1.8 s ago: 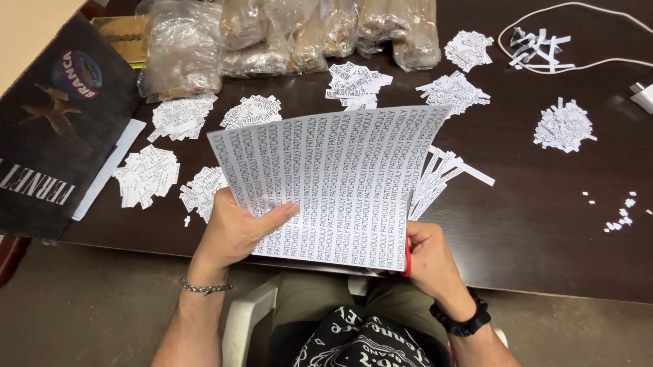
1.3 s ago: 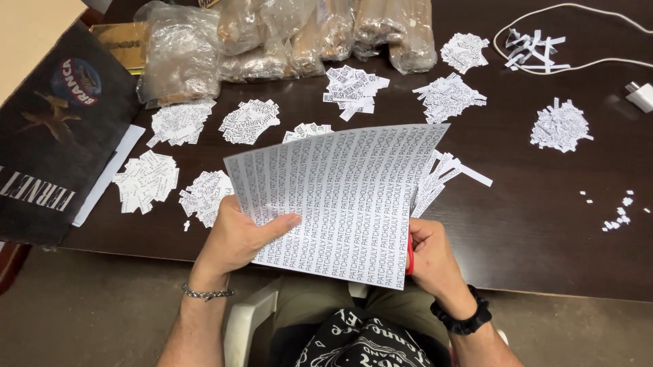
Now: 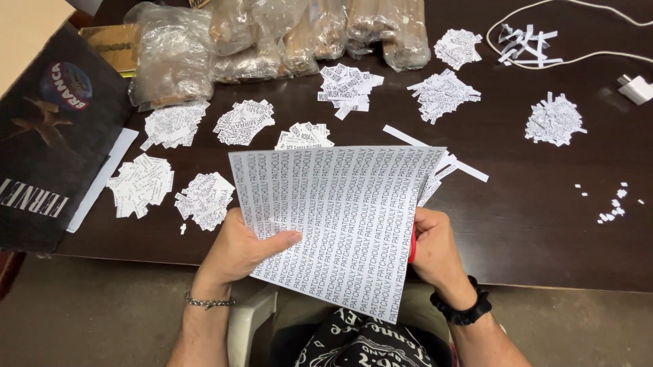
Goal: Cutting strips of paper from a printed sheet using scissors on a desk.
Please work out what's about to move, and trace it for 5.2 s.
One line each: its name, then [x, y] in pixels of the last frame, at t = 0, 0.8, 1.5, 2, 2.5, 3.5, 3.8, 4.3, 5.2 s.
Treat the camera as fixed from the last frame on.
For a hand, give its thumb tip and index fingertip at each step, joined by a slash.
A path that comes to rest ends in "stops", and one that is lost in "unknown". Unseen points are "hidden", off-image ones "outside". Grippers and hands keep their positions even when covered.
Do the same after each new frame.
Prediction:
printed paper sheet: [332, 226] [330, 234] [274, 154] [296, 162] [292, 159] [308, 180] [314, 194] [323, 206] [325, 218]
red-handled scissors: [413, 238] [412, 238] [415, 236] [381, 251] [380, 248] [389, 245] [393, 244] [397, 245] [403, 246]
left hand: [296, 238]/[299, 206] [296, 241]/[300, 222] [263, 193]/[236, 203] [271, 192]/[258, 177] [268, 193]/[221, 229] [282, 205]/[274, 182] [285, 212]/[280, 184] [289, 227]/[288, 194] [296, 235]/[298, 201]
right hand: [368, 234]/[379, 226] [376, 230]/[386, 226] [382, 252]/[380, 247] [353, 271]/[357, 270] [352, 261]/[361, 271] [362, 252]/[367, 263] [359, 260]/[364, 260] [356, 248]/[365, 238] [361, 238]/[374, 234]

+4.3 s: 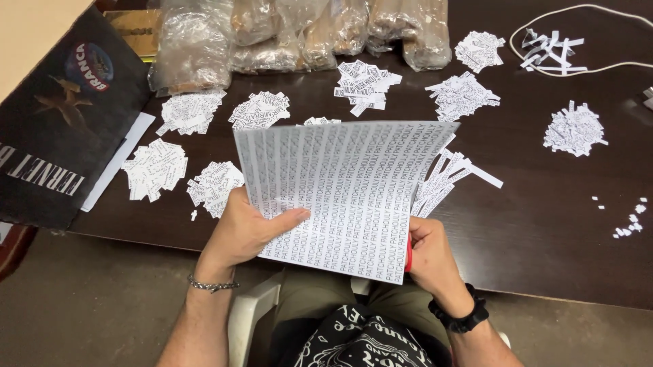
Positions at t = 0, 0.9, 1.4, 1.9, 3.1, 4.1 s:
printed paper sheet: [337, 201] [339, 213] [343, 223] [344, 230] [321, 164] [331, 173]
red-handled scissors: [409, 245] [415, 246] [419, 241] [423, 237] [394, 263] [398, 258]
left hand: [301, 220]/[303, 186] [309, 228]/[312, 194] [309, 233]/[314, 213] [314, 236]/[318, 220] [299, 195]/[247, 217] [306, 199]/[298, 183]
right hand: [367, 245]/[376, 236] [373, 235]/[386, 233] [386, 232]/[401, 232] [383, 221]/[396, 221] [367, 281]/[367, 280] [367, 263]/[378, 285]

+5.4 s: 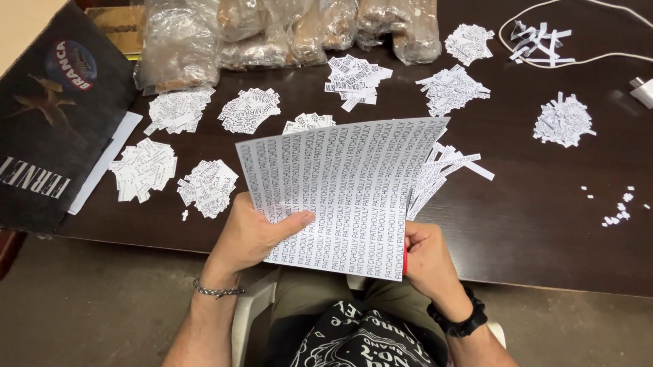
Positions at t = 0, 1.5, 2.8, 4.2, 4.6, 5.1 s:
printed paper sheet: [337, 200] [339, 209] [339, 235] [309, 168] [311, 165] [315, 174]
red-handled scissors: [406, 247] [406, 245] [412, 243] [387, 266] [387, 263] [389, 260]
left hand: [311, 216]/[308, 191] [315, 187]/[308, 190] [319, 194]/[317, 197] [275, 152]/[240, 192] [276, 150]/[241, 192] [285, 157]/[262, 178]
right hand: [369, 250]/[379, 254] [377, 238]/[384, 229] [377, 230]/[387, 226] [358, 286]/[362, 285] [358, 279]/[362, 288] [359, 268]/[365, 285]

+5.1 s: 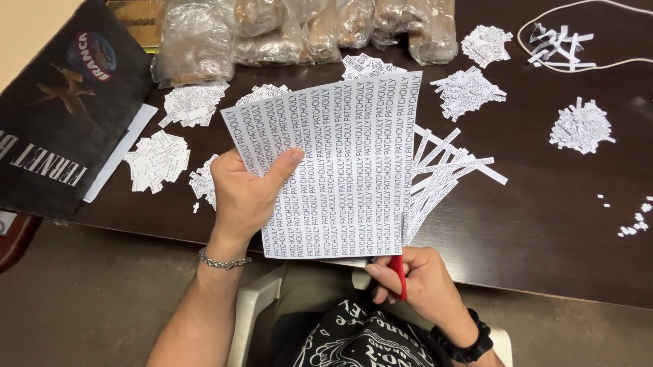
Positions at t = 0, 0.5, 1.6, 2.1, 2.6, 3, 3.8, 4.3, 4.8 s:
printed paper sheet: [329, 171] [333, 182] [339, 206] [342, 216] [344, 229] [345, 228] [355, 241] [338, 168] [350, 149]
red-handled scissors: [399, 261] [404, 257] [409, 259] [412, 259] [413, 259] [413, 258] [427, 233] [452, 224] [406, 263]
left hand: [300, 154]/[276, 174] [305, 160]/[300, 161] [315, 178]/[313, 163] [318, 185]/[317, 173] [321, 194]/[322, 179] [322, 197]/[322, 180] [341, 198]/[334, 201] [311, 148]/[305, 130] [327, 129]/[322, 135]
right hand: [368, 268]/[374, 285] [369, 266]/[370, 276] [371, 263]/[377, 262] [372, 256]/[371, 246] [377, 251]/[382, 249] [383, 243]/[389, 252] [383, 221]/[393, 214] [418, 232]/[414, 235] [378, 280]/[379, 275]

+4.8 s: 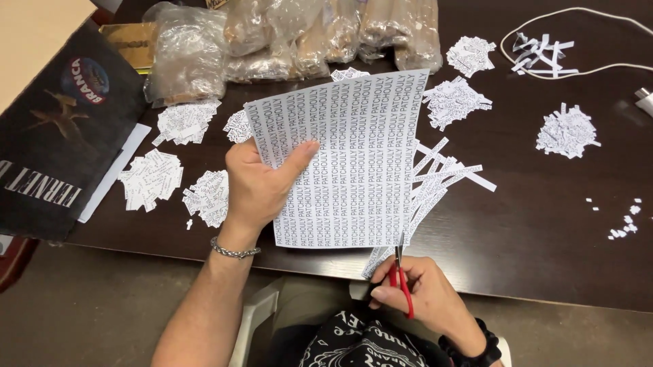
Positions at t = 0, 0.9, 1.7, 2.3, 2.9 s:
printed paper sheet: [337, 164] [338, 172] [343, 185] [346, 197] [346, 211]
red-handled scissors: [399, 274] [401, 269] [405, 263] [407, 267] [408, 261]
left hand: [313, 146]/[309, 151] [315, 153]/[311, 140] [321, 166]/[317, 157] [324, 175]/[322, 160] [326, 185]/[324, 180]
right hand: [372, 292]/[372, 287] [369, 280]/[373, 288] [369, 275]/[376, 282] [371, 274]/[369, 273] [369, 266]/[366, 257]

